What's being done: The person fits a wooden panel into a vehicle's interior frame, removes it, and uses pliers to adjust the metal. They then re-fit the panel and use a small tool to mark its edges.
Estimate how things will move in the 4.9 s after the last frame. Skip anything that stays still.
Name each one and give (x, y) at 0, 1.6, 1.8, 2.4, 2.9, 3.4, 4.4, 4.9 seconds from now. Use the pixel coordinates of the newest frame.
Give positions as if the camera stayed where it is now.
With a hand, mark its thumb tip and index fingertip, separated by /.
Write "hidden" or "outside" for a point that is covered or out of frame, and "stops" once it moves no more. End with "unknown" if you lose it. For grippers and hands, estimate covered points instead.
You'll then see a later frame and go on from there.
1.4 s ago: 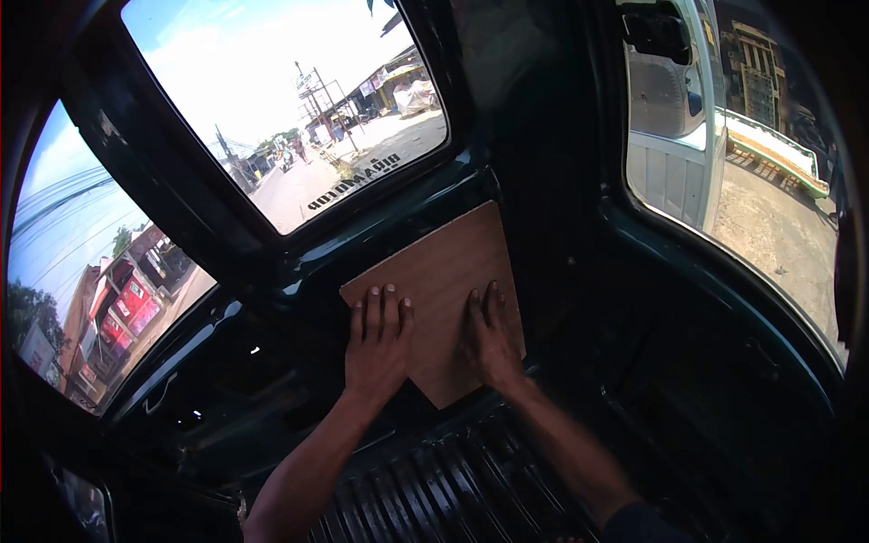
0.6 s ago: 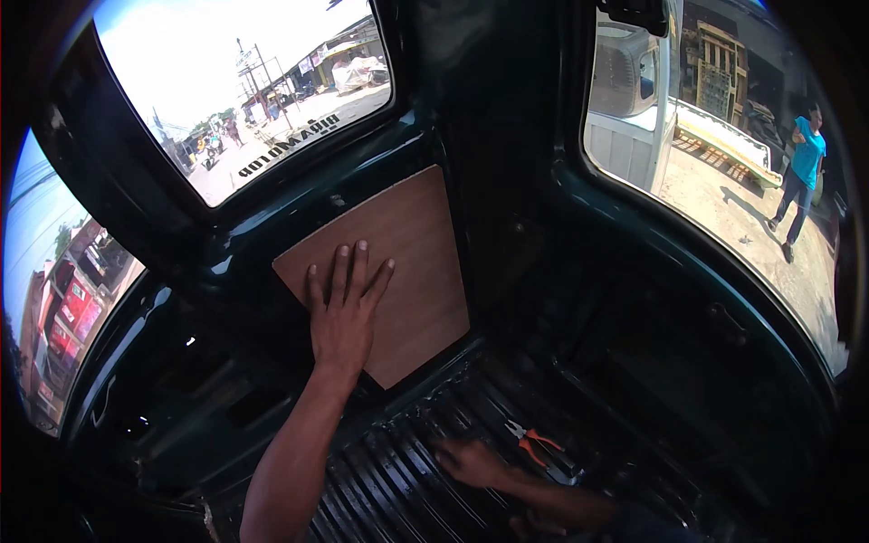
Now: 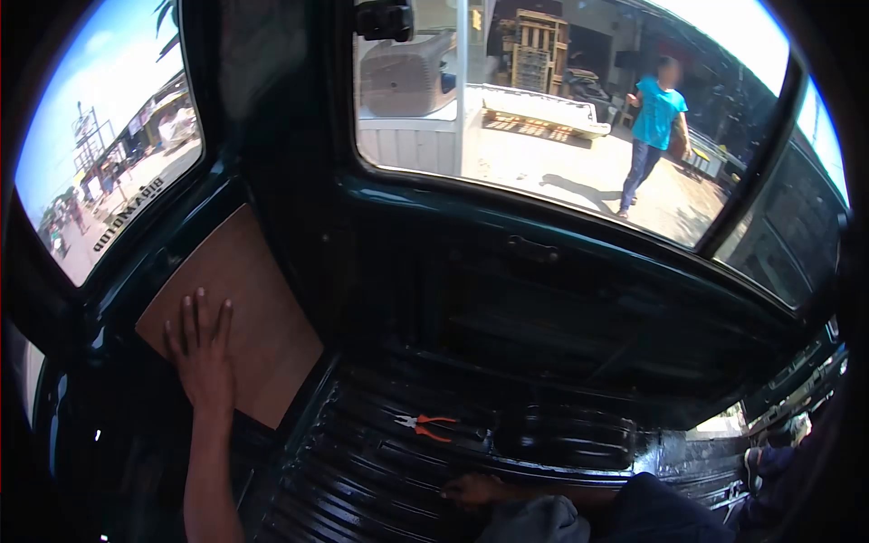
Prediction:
small thin marking tool: (445, 490) hidden hidden hidden (494, 368) (272, 218) (262, 215) (248, 220)

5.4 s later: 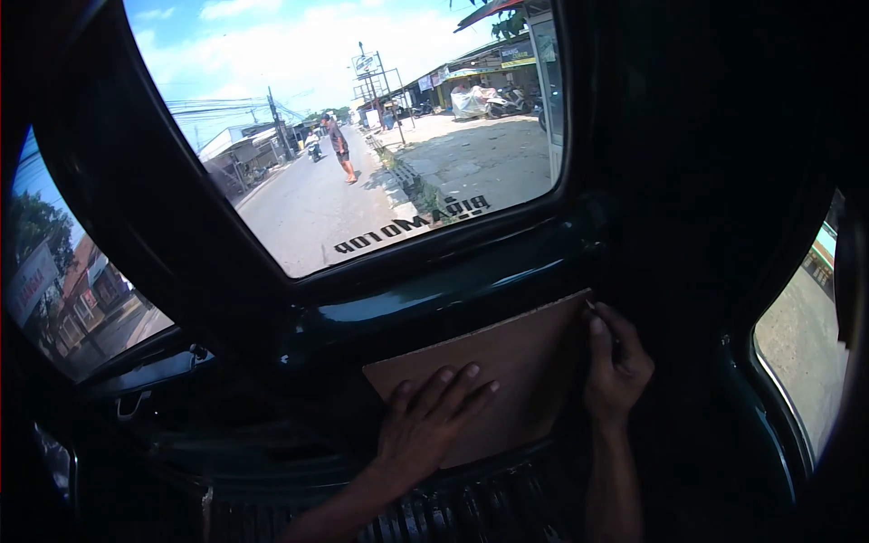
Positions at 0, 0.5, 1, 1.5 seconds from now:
brown plywood panel: (489, 383) (504, 374) stops
small thin marking tool: (595, 311) (619, 312) stops
left hand: (455, 419)/(487, 392) (473, 421)/(497, 393) stops
right hand: (597, 322)/(600, 305) (617, 315)/(623, 297) stops

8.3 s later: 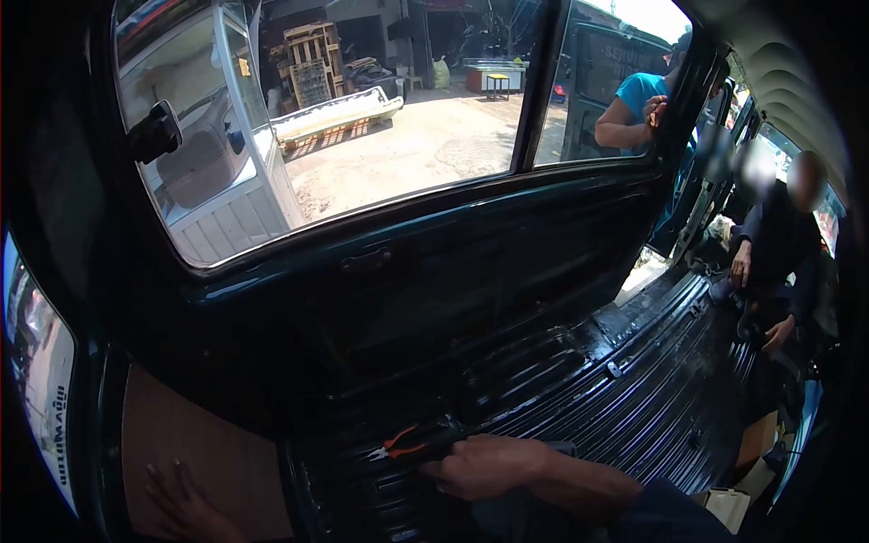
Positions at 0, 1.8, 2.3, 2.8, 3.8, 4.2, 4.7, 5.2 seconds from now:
brown plywood panel: (197, 468) hidden hidden (337, 442) (482, 289) (405, 383) (204, 480) (215, 453)

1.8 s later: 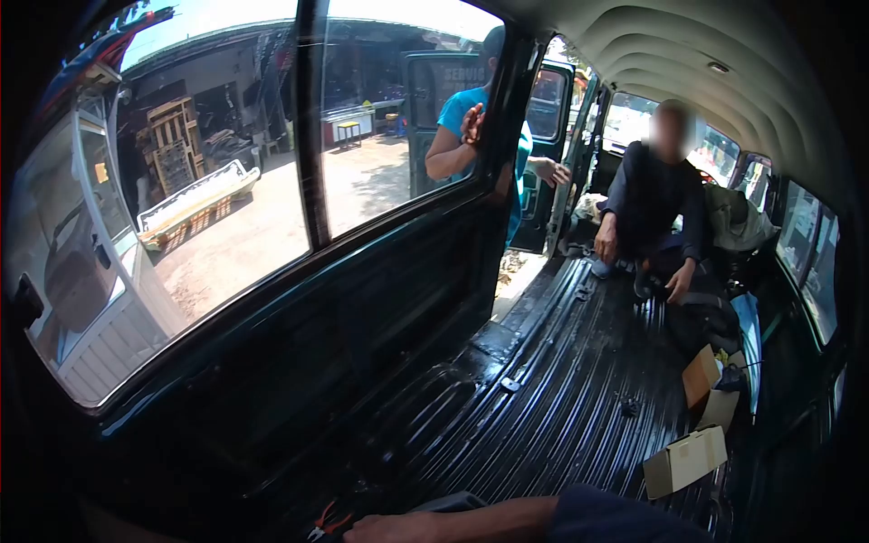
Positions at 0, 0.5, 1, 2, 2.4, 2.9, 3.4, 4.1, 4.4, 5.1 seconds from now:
brown plywood panel: hidden hidden (233, 539) (333, 362) (288, 471) outside outside outside outside outside

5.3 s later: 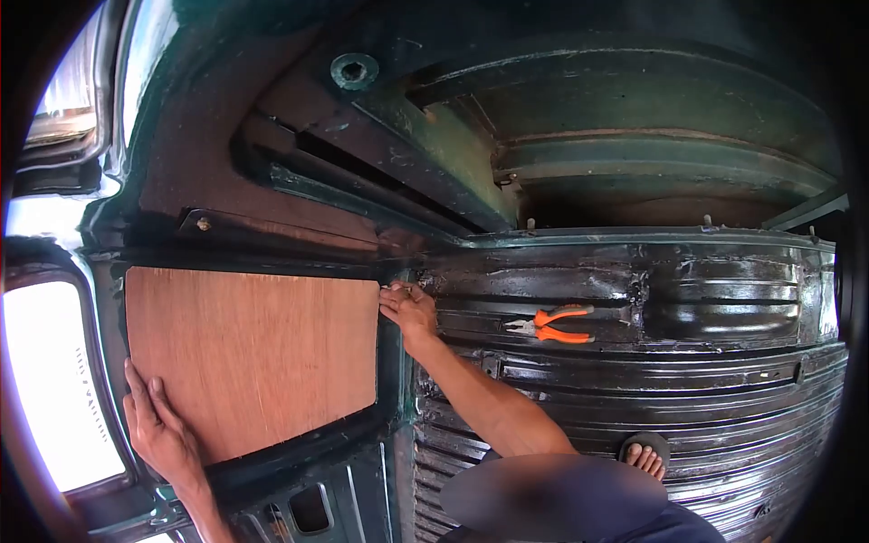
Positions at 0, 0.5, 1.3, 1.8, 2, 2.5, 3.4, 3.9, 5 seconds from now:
left hand: (150, 385)/(127, 360) (161, 404)/(136, 380) (167, 394)/(126, 372) (166, 386)/(126, 364) (165, 385)/(126, 362) (167, 384)/(127, 363) (166, 390)/(130, 371) (164, 393)/(129, 374) (165, 386)/(130, 364)

